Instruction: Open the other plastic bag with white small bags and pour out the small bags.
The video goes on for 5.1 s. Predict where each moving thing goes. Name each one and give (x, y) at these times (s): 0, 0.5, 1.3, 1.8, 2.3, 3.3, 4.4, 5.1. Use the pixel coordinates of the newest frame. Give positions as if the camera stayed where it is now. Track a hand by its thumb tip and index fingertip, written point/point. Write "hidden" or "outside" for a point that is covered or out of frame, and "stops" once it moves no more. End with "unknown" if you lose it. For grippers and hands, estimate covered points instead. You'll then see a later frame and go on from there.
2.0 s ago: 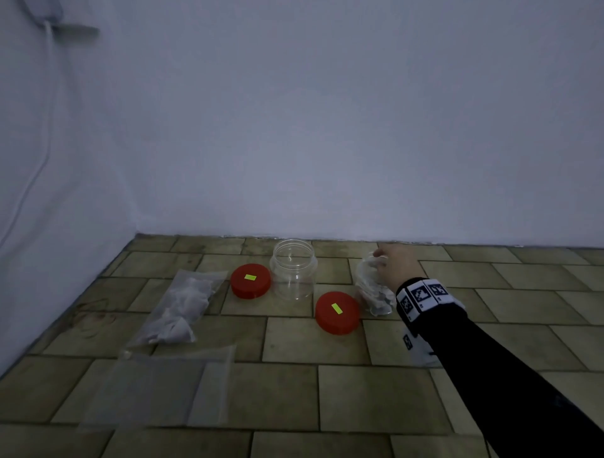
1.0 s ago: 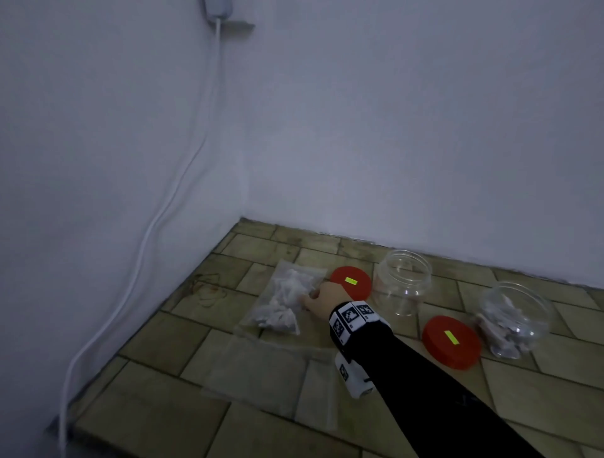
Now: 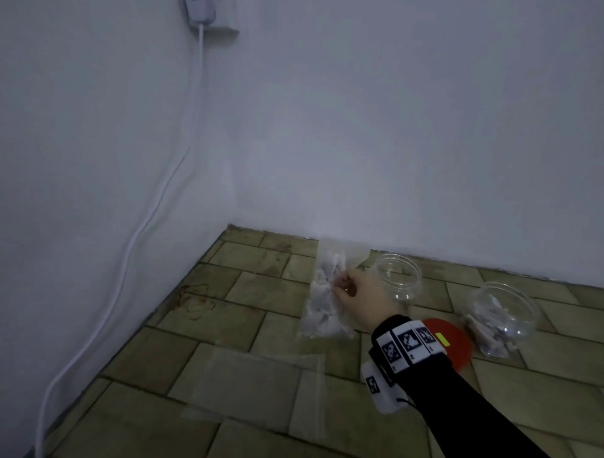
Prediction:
clear plastic bag of sachets: hidden hidden (389, 367) (391, 356) (390, 353) (384, 361) (437, 373) (413, 366)

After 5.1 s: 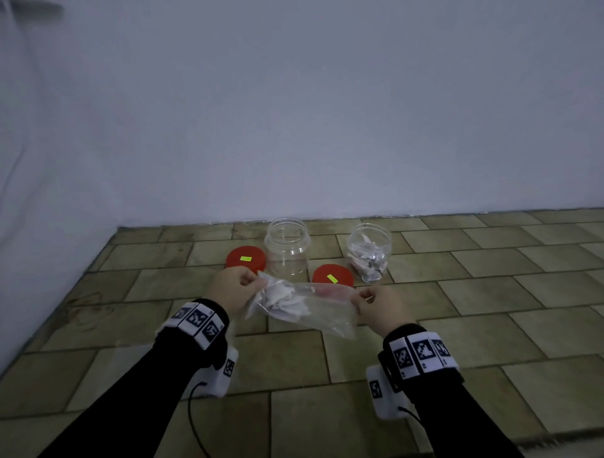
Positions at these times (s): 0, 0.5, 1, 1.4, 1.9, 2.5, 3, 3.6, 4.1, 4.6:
clear plastic bag of sachets: (304, 303) (261, 297) (255, 308) (252, 305) (248, 305) (237, 307) (238, 294) (232, 293) (232, 298) (227, 303)
left hand: (266, 280)/(259, 288) (229, 263)/(223, 272) (222, 270)/(215, 278) (207, 270)/(201, 278) (211, 271)/(205, 279) (204, 279)/(199, 288) (208, 264)/(202, 274) (206, 258)/(200, 267) (192, 274)/(187, 281) (192, 276)/(186, 284)
right hand: (351, 295)/(354, 302) (307, 299)/(309, 313) (299, 303)/(288, 302) (292, 318)/(287, 308) (290, 323)/(299, 309) (271, 321)/(261, 313) (273, 305)/(278, 312) (260, 301)/(267, 306) (276, 303)/(266, 308) (266, 309)/(301, 306)

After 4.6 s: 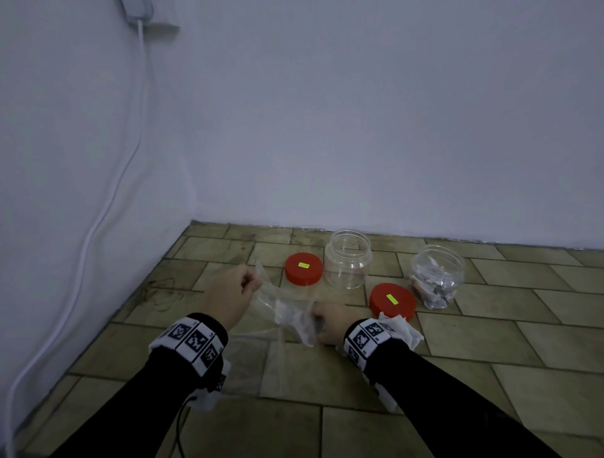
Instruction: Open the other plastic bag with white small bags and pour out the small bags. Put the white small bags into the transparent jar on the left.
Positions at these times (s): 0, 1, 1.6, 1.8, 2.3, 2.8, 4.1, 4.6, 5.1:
clear plastic bag of sachets: (286, 308) (281, 304) (283, 280) (281, 284) (272, 291) (239, 314) (229, 313) stops
left hand: (259, 277)/(254, 284) (251, 272)/(246, 280) (242, 266)/(242, 275) (246, 277)/(244, 267) (239, 272)/(231, 256) (208, 308)/(198, 291) unknown
right hand: (321, 320)/(355, 323) (307, 331)/(313, 325) (311, 282)/(313, 277) (321, 282)/(322, 276) (309, 278)/(304, 269) (269, 315)/(275, 299) unknown

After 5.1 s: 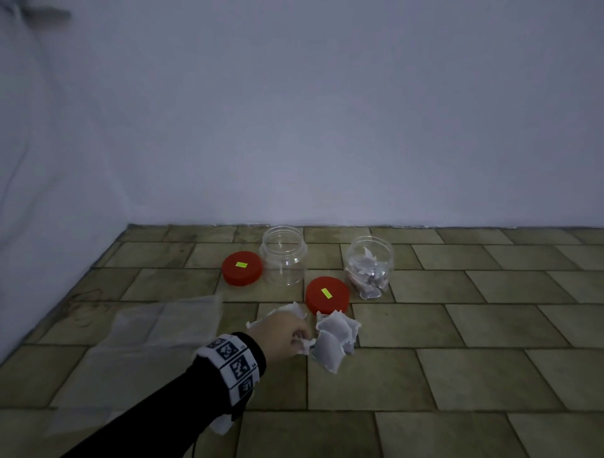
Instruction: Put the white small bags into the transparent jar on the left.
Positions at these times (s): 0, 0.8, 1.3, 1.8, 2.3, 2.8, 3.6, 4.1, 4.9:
small white sachet: (328, 349) (328, 349) (328, 349) (308, 317) (291, 291) (278, 270) hidden hidden hidden
small white sachet: (345, 329) (345, 329) (345, 329) (345, 329) (345, 329) (345, 329) (304, 279) (283, 254) hidden

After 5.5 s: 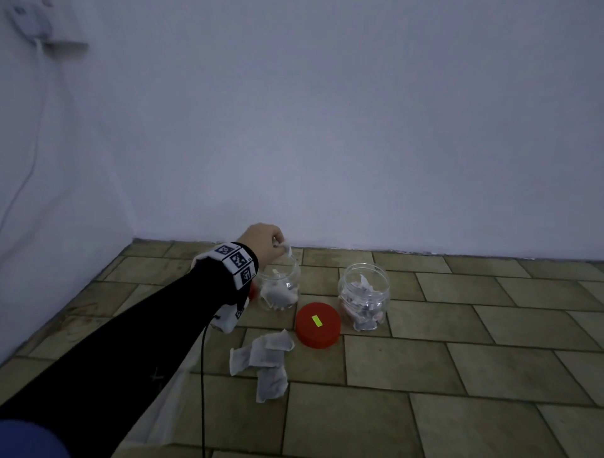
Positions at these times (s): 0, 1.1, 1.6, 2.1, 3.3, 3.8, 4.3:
small white sachet: (280, 341) hidden (279, 270) hidden hidden hidden hidden

